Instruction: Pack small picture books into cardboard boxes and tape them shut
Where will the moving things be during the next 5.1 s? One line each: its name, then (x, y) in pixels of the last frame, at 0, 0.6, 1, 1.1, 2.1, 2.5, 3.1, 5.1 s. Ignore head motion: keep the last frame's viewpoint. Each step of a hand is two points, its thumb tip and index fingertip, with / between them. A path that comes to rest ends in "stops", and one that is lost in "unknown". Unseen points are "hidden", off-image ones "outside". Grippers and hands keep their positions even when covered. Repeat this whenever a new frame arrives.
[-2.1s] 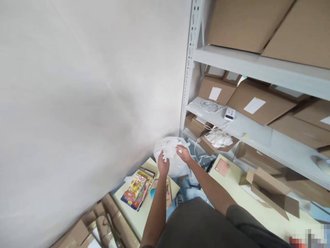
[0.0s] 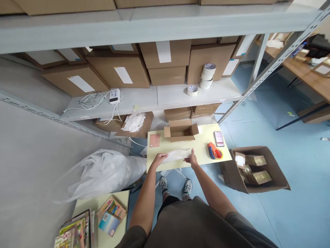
white foam wrapping sheet: (176, 156) (182, 155) (183, 158) (181, 158) (185, 155) (185, 155) (185, 155) (182, 156)
small pink picture book: (155, 141) (155, 141) (155, 141) (155, 141) (155, 141) (147, 145) (167, 155) (182, 156)
left hand: (169, 155)/(168, 157) (174, 157)/(175, 154) (175, 165)/(172, 155) (175, 165)/(173, 153) (155, 153)/(151, 146) (145, 150)/(144, 149) unknown
right hand: (192, 147)/(187, 154) (190, 154)/(188, 158) (193, 157)/(193, 155) (188, 159)/(188, 154) (158, 149)/(158, 143) (148, 155)/(147, 149) (169, 158)/(172, 158) (188, 156)/(188, 155)

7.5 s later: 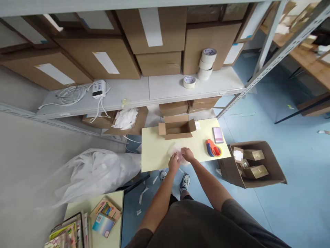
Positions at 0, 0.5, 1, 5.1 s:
white foam wrapping sheet: (177, 152) (178, 156) (178, 156) (170, 142)
small cardboard box: (177, 128) (177, 128) (177, 128) (171, 147)
left hand: (176, 159)/(176, 152) (172, 159)/(172, 154) (175, 157)/(173, 154) (163, 156)/(163, 148)

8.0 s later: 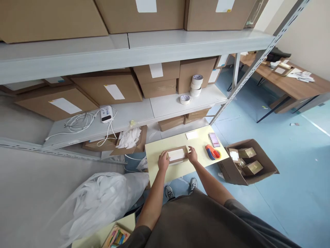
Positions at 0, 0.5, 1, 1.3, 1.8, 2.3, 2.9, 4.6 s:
orange and blue tape dispenser: (212, 152) (212, 152) (211, 150) (209, 151) (200, 146) (180, 150) (181, 149) (184, 151)
left hand: (168, 157)/(168, 151) (173, 152)/(167, 146) (175, 153)/(172, 149) (176, 153)/(172, 149) (174, 154)/(171, 151) (173, 153)/(168, 151) (173, 143)/(174, 145) unknown
right hand: (187, 153)/(188, 147) (201, 149)/(202, 141) (213, 152)/(212, 151) (208, 155)/(208, 153) (202, 151)/(201, 148) (180, 152)/(180, 150) (182, 152)/(181, 150) (184, 151)/(187, 150)

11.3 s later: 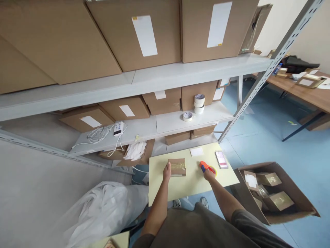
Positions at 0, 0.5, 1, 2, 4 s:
small cardboard box: (177, 167) (177, 168) (177, 163) (181, 160) (181, 160)
white shipping label: (196, 152) (196, 152) (196, 152) (196, 151) (209, 150)
left hand: (169, 163)/(171, 164) (171, 162)/(173, 164) (180, 176)/(174, 167) (194, 153)/(192, 149) (206, 150)/(204, 147)
right hand: (206, 174)/(206, 172) (183, 162)/(182, 168) (186, 168)/(186, 168) (200, 157)/(200, 151) (214, 146)/(214, 148)

